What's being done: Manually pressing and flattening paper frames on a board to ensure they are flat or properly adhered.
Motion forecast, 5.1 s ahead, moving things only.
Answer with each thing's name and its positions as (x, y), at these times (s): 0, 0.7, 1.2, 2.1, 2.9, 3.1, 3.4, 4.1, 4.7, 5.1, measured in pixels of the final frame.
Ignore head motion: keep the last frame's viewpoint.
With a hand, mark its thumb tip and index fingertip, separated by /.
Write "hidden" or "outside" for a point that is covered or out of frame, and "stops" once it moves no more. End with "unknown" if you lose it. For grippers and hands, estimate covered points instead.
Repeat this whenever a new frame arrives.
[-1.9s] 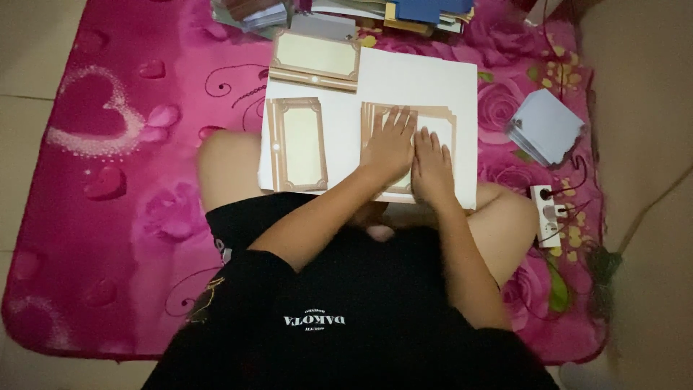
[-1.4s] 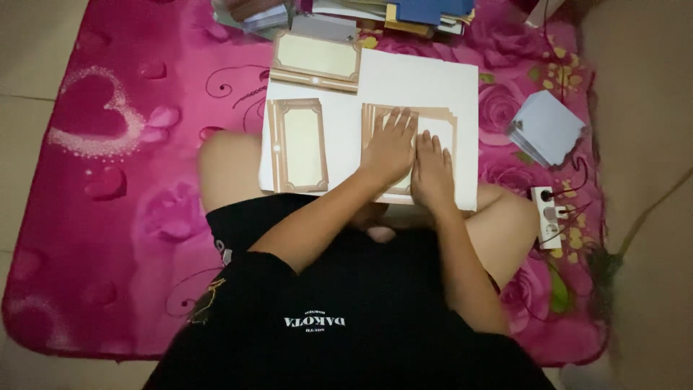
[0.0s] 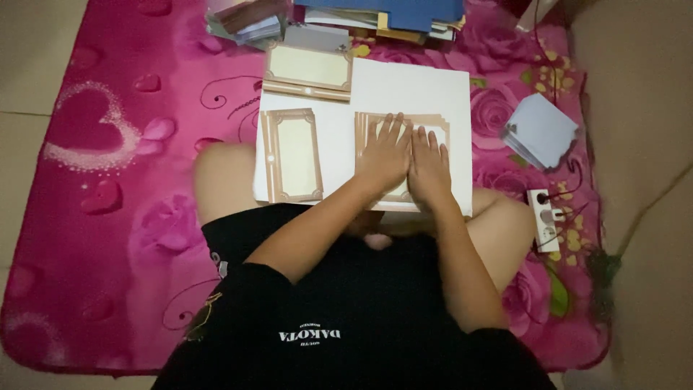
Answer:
right hand: (410, 155)/(415, 132) (410, 154)/(411, 130) (411, 151)/(414, 128) (413, 164)/(414, 138) (411, 172)/(414, 148) (410, 159)/(414, 135) (412, 171)/(414, 147) (410, 167)/(413, 144) (411, 172)/(414, 147) (409, 148)/(414, 129)

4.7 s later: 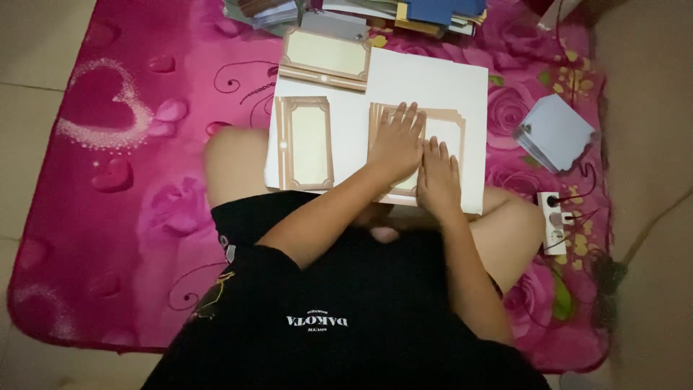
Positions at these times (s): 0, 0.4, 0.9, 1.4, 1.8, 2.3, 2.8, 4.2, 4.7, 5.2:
right hand: (421, 167)/(426, 142) (421, 143)/(426, 124) (421, 142)/(427, 119) (424, 148)/(427, 125) (421, 164)/(426, 141) (420, 166)/(425, 142) (423, 160)/(427, 134) (424, 152)/(427, 127) (423, 158)/(428, 135) (423, 159)/(427, 137)

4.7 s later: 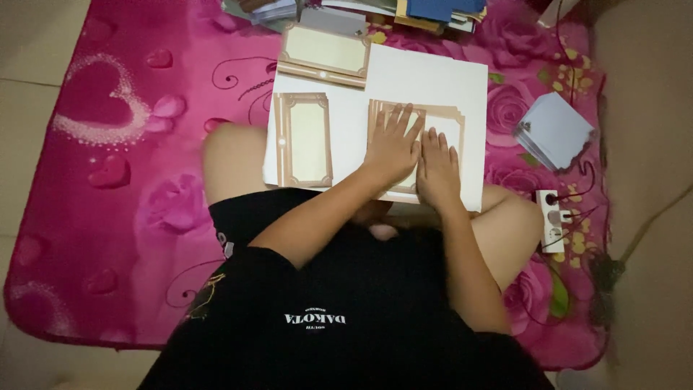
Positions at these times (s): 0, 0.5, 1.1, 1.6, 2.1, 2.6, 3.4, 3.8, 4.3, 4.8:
right hand: (421, 157)/(425, 135) (420, 159)/(424, 136) (422, 160)/(425, 137) (423, 166)/(418, 140) (424, 161)/(424, 134) (424, 167)/(427, 142) (425, 146)/(427, 121) (424, 161)/(427, 135) stops

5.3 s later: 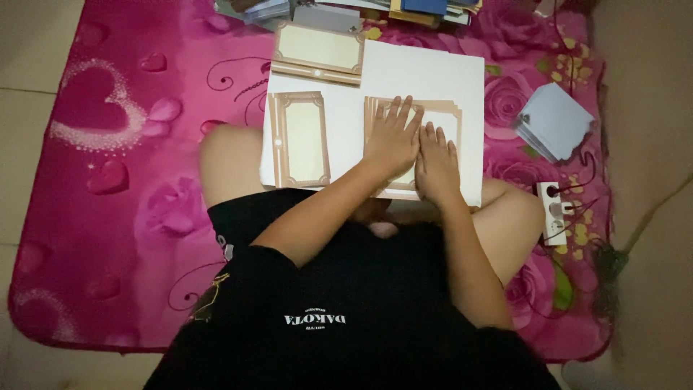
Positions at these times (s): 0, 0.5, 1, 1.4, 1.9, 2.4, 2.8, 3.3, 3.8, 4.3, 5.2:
brown-bordered cream folding card: (393, 146) (393, 146) (393, 146) (393, 146) (393, 146) (393, 146) (393, 146) (393, 145) (384, 157) (317, 146) (315, 138)
left hand: (417, 134)/(421, 111) (418, 131)/(420, 107) (419, 130)/(421, 109) (418, 128)/(421, 109) (418, 128)/(421, 109) (416, 137)/(418, 114) (413, 148)/(416, 122) (419, 167)/(423, 136) (369, 197)/(406, 179) (320, 186)/(343, 163) (425, 161)/(432, 138)
right hand: (420, 152)/(423, 128) (419, 157)/(422, 132) (421, 153)/(423, 130) (420, 148)/(424, 125) (422, 150)/(424, 126) (421, 155)/(422, 129) (420, 134)/(422, 111) (428, 129)/(426, 111) (434, 134)/(432, 115) (435, 136)/(433, 118) (446, 163)/(469, 148)

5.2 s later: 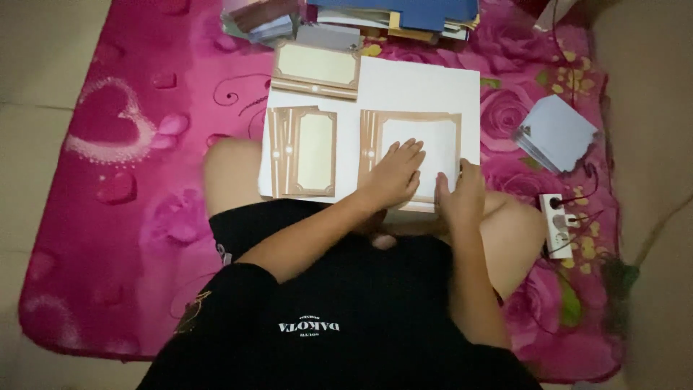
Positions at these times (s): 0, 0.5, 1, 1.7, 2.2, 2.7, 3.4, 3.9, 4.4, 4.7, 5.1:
brown-bordered cream folding card: (416, 161) (405, 157) (392, 156) stops
left hand: (417, 174)/(424, 152) (418, 154)/(416, 140) (384, 143)/(379, 112) (401, 161)/(406, 139) stops
right hand: (439, 176)/(462, 161) (422, 184)/(416, 160) (413, 176)/(418, 152) (410, 170)/(413, 145) (413, 155)/(416, 133) (411, 165)/(415, 143) (413, 149)/(416, 128) (413, 155)/(415, 132) (412, 164)/(413, 142) (415, 153)/(413, 129) (416, 152)/(414, 127)

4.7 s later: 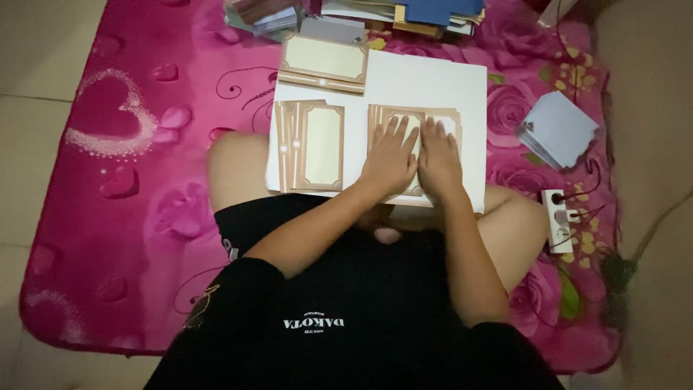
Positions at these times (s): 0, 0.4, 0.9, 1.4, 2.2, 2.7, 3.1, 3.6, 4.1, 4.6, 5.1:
left hand: (413, 158)/(417, 131) (413, 160)/(415, 130) (413, 158)/(417, 131) (412, 158)/(416, 131) (414, 157)/(418, 131) (412, 158)/(418, 132) (413, 158)/(418, 132) (413, 158)/(418, 133) (413, 158)/(419, 133) (423, 144)/(427, 122) (420, 144)/(424, 119)
right hand: (425, 147)/(423, 123) (426, 146)/(424, 121) (423, 141)/(426, 119) (424, 153)/(427, 128) (426, 141)/(427, 118) (425, 140)/(427, 118) (422, 157)/(426, 133) (423, 161)/(426, 136) (426, 163)/(430, 136) (425, 157)/(430, 132) (426, 154)/(430, 131)

